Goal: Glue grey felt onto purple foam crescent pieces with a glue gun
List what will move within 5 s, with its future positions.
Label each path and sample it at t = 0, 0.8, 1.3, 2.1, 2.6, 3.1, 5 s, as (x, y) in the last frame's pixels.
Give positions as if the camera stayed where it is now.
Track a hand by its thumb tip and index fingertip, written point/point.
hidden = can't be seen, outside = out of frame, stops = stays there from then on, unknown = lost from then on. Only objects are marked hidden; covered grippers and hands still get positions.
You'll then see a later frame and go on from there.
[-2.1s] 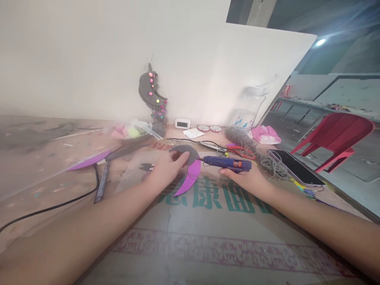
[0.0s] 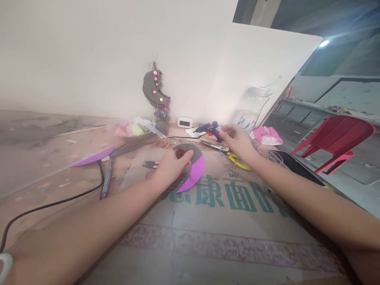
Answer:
purple crescent half covered in grey: (198, 162) (200, 168) (199, 166) (203, 171) (203, 171) (203, 170) (209, 168)
left hand: (193, 151)/(189, 162) (196, 157)/(194, 161) (194, 154)/(191, 164) (200, 161)/(197, 164) stops
right hand: (218, 133)/(221, 132) (209, 165)/(206, 169) (214, 167)/(213, 171) (217, 158)/(216, 161) (223, 153)/(217, 146) (213, 165)/(209, 164) (216, 159)/(214, 163)

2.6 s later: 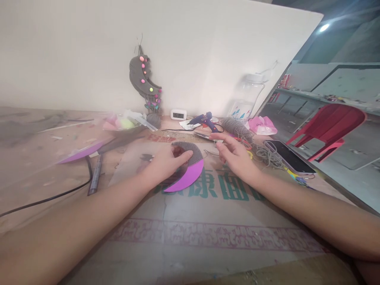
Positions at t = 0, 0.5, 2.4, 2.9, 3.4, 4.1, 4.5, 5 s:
purple crescent half covered in grey: (197, 163) (197, 162) (203, 159) (202, 159) (204, 157) (198, 163) stops
right hand: (217, 144)/(210, 137) (206, 156)/(203, 155) (210, 150)/(208, 155) (209, 150)/(208, 155) (211, 149)/(209, 153) (209, 150)/(201, 150) (205, 158)/(204, 159) (207, 155)/(204, 157)

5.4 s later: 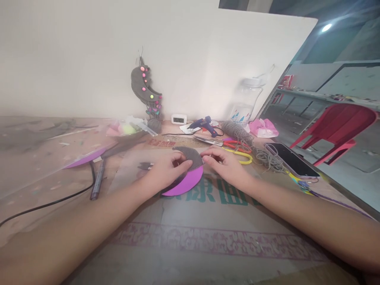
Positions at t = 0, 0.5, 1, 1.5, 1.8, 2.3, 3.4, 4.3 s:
right hand: (204, 157)/(200, 158) (204, 159)/(206, 165) (206, 154)/(200, 149) (197, 166)/(205, 172) (202, 158)/(203, 164) (207, 155)/(201, 147) (209, 154)/(210, 155) (200, 164)/(206, 172)

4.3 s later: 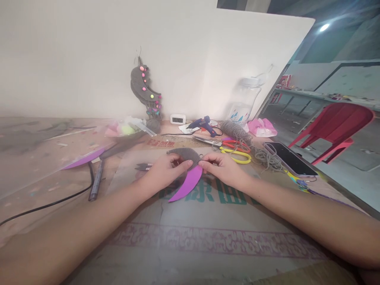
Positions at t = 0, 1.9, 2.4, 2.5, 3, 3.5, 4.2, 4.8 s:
purple crescent half covered in grey: (195, 167) (193, 176) (194, 167) stops
pink thread snips: (147, 168) hidden (207, 153) (211, 157) (211, 163) stops
right hand: (199, 164)/(205, 172) (135, 144)/(130, 145) (212, 157)/(200, 148) (216, 161)/(206, 153) (215, 166)/(207, 159) (215, 166)/(207, 160) (217, 164)/(208, 156) (215, 167)/(206, 160)

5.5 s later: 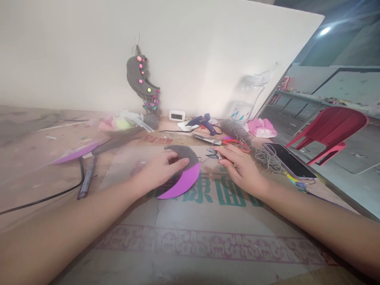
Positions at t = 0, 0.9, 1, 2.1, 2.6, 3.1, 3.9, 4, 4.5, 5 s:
dark blue hot glue gun: (201, 120) (201, 120) (201, 120) (201, 120) (201, 120) (201, 120) (222, 111) (227, 114) (221, 158) (219, 162)
purple crescent half covered in grey: (192, 166) (190, 160) (189, 158) (194, 154) (195, 152) (192, 152) (193, 157) (191, 156) (189, 152) (189, 152)
pink thread snips: (219, 156) (209, 188) stops
left hand: (189, 160)/(176, 170) (186, 152)/(175, 165) (183, 149)/(172, 163) (186, 152)/(181, 165) (186, 153)/(181, 159) (183, 150)/(180, 160) (182, 149)/(180, 161) (180, 149)/(179, 160) (180, 149)/(178, 158) (179, 149)/(179, 156)
right hand: (221, 160)/(212, 150) (199, 161)/(200, 145) (202, 153)/(209, 147) (202, 168)/(203, 167) (205, 149)/(204, 151) (217, 132)/(217, 123) (215, 121)/(219, 130) (219, 125)/(220, 130) (212, 168)/(214, 165) (211, 171)/(216, 167)

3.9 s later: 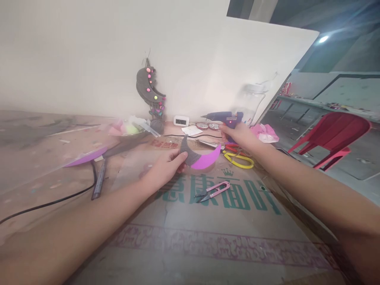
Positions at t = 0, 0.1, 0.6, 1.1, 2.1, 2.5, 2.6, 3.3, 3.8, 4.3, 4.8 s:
dark blue hot glue gun: (224, 118) (230, 121) (225, 162) (222, 166) (221, 167) (220, 167) (220, 166) (223, 163) (224, 161) (228, 155) (226, 157)
right hand: (218, 127)/(222, 136) (222, 131)/(224, 136) (217, 172)/(218, 169) (216, 175)/(220, 171) (214, 175)/(221, 173) (213, 174)/(221, 173) (213, 173)/(221, 172) (216, 170)/(221, 166) (217, 167)/(220, 160) (221, 161)/(223, 158) (220, 164)/(223, 160)

